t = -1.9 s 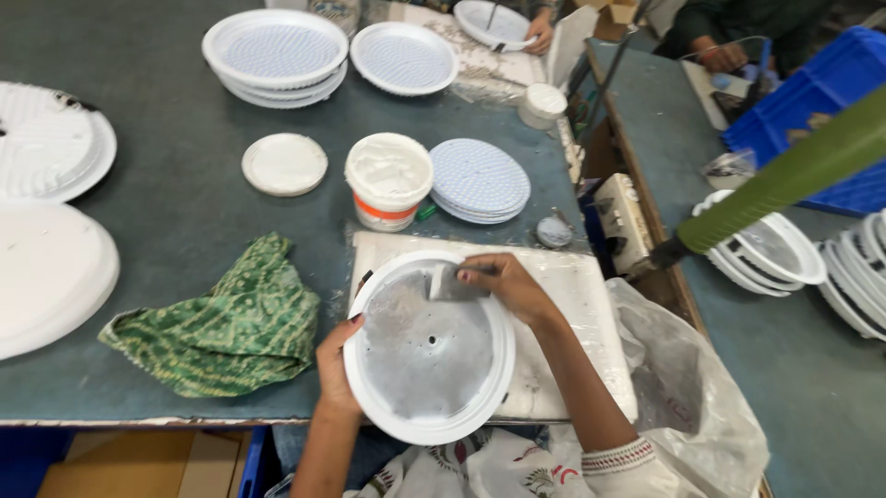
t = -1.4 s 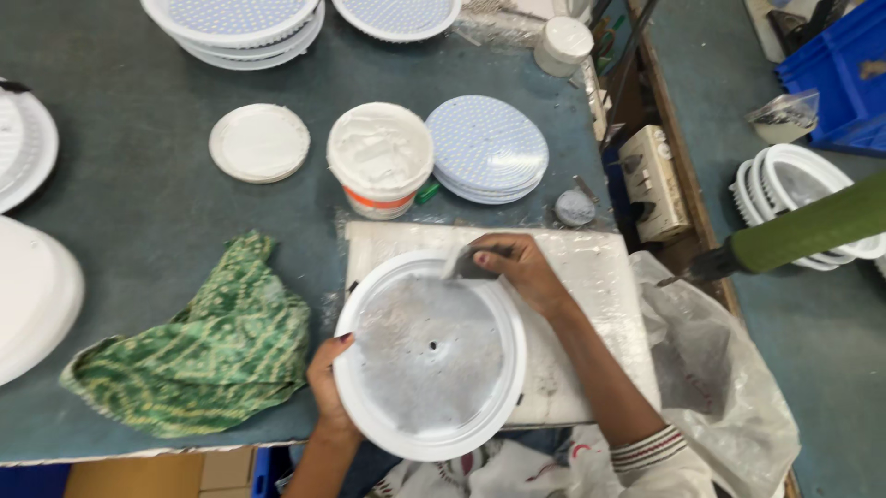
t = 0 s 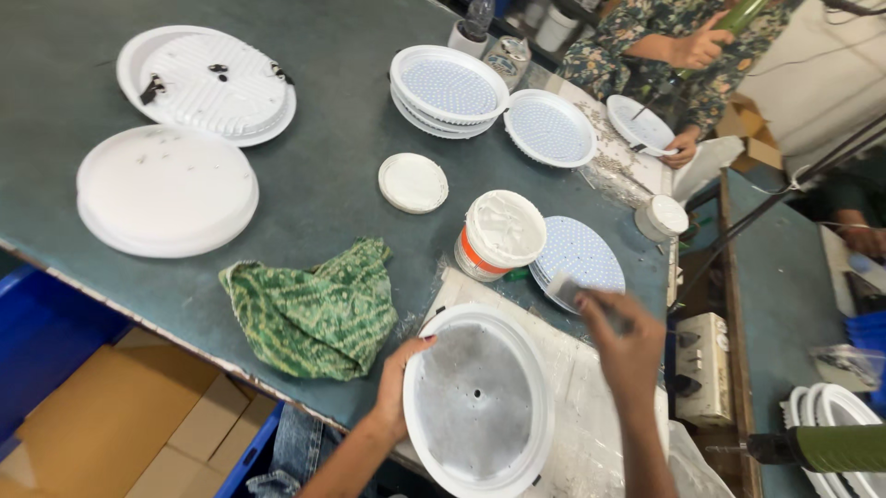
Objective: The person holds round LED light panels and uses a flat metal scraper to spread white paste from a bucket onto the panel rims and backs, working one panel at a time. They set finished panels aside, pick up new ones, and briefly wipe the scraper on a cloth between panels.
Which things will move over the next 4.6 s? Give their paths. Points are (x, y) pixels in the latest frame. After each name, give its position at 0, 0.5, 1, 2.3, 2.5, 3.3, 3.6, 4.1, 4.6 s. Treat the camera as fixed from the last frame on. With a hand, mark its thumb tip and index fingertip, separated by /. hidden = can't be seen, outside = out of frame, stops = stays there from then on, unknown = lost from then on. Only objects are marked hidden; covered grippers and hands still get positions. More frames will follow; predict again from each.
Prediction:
round white LED panel housing: (478, 400) (482, 398) (481, 395) (490, 370) (488, 372) (516, 389) (554, 412) (560, 414) (556, 397)
flat metal scraper: (581, 300) (520, 205) (498, 228) (569, 267) (541, 330) (565, 404) (594, 379) (590, 379) (529, 454)
left hand: (428, 340)/(454, 345) (433, 346)/(464, 346) (431, 342)/(463, 343) (429, 326)/(455, 320) (428, 325)/(457, 322) (484, 370)/(488, 318) (543, 409)/(545, 347) (554, 411)/(558, 349) (542, 375)/(546, 330)
right hand: (579, 305)/(583, 295) (519, 210)/(511, 205) (506, 233)/(493, 232) (586, 280)/(569, 260) (549, 350)/(535, 316) (565, 416)/(560, 399) (598, 375)/(576, 373) (574, 381)/(577, 360) (535, 468)/(518, 432)

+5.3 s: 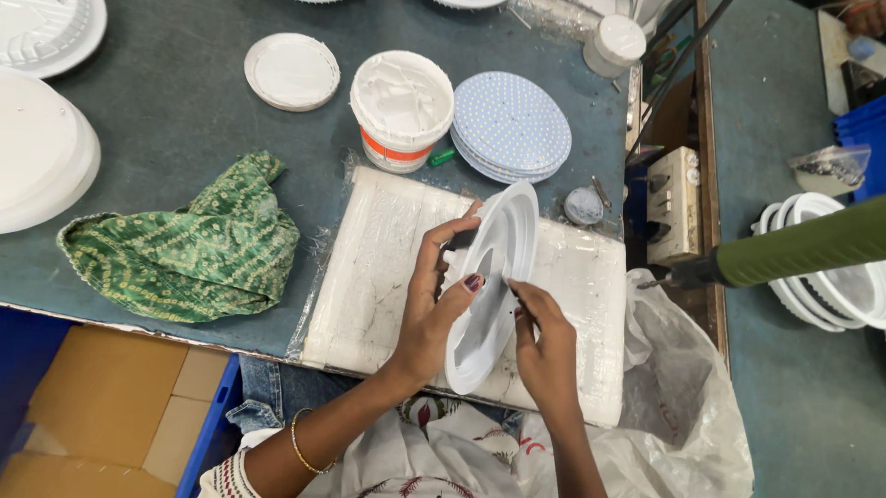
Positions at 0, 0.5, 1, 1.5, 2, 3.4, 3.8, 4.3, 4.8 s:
round white LED panel housing: (491, 286) (501, 296) (481, 286) (478, 287) (474, 294) (467, 285) (475, 276) (477, 266) (484, 274)
flat metal scraper: (521, 304) (508, 378) (517, 283) (535, 260) (535, 292) (470, 277) (472, 318) (451, 341) (532, 309)
left hand: (474, 284)/(474, 221) (491, 338)/(485, 263) (455, 296)/(445, 233) (450, 294)/(442, 234) (444, 306)/(438, 249) (429, 282)/(436, 233) (425, 256)/(436, 216) (429, 238)/(439, 207) (448, 252)/(452, 215)
right hand: (520, 313)/(512, 281) (497, 378)/(487, 360) (511, 285)/(505, 260) (521, 264)/(521, 242) (521, 293)/(521, 282) (467, 289)/(459, 246) (482, 329)/(458, 296) (461, 341)/(435, 307) (533, 328)/(517, 294)

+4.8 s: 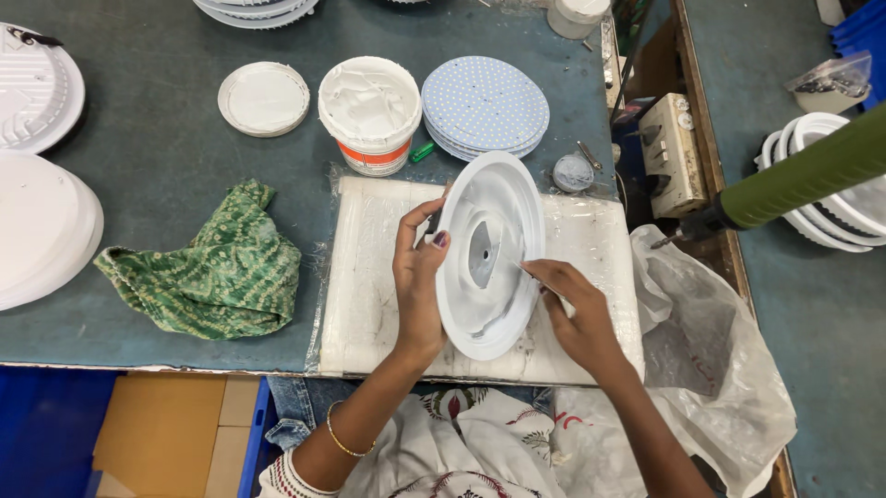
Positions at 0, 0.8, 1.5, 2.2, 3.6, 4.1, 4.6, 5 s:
round white LED panel housing: (489, 256) (488, 271) (484, 269) (470, 263) (473, 230) stops
flat metal scraper: (543, 282) (498, 234) (497, 242) (476, 324) (541, 230) stops
green patterned cloth: (210, 271) (210, 271) (210, 271) (210, 271) (196, 259) (204, 285) (364, 319) (353, 338)
left hand: (444, 239)/(442, 203) (443, 273)/(430, 235) (431, 263)/(423, 226) (395, 261)/(393, 232) (294, 244)/(239, 206) (222, 308)/(210, 290) (318, 290)/(329, 281) (315, 298)/(326, 277)
right hand: (548, 300)/(524, 269) (501, 245)/(485, 210) (499, 245)/(486, 216) (489, 329)/(474, 303) (581, 247)/(588, 237) (614, 280)/(541, 258) (394, 381)/(386, 345) (430, 361)/(408, 317)

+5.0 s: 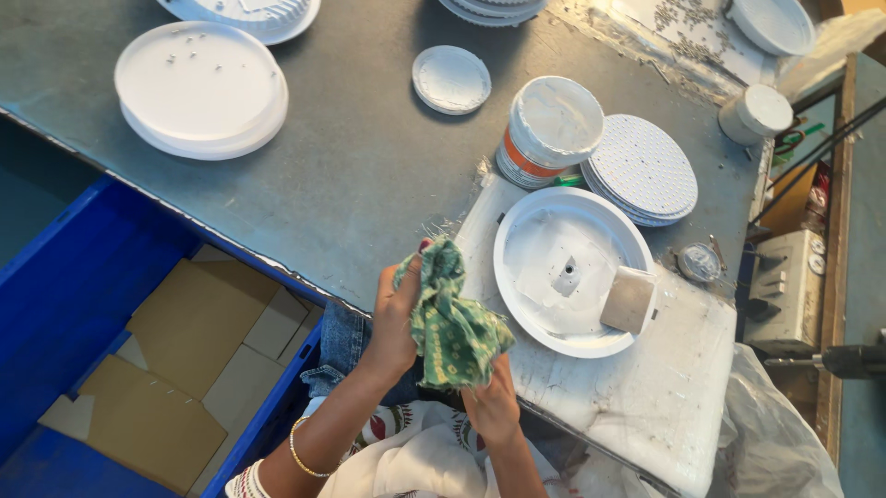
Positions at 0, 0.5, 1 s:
green patterned cloth: (451, 321) (452, 283) (414, 248)
left hand: (421, 270)/(430, 256) (428, 287)/(419, 257) (371, 232)/(403, 224)
right hand: (489, 376)/(477, 326) (457, 372)/(435, 289) (494, 306)/(443, 297)

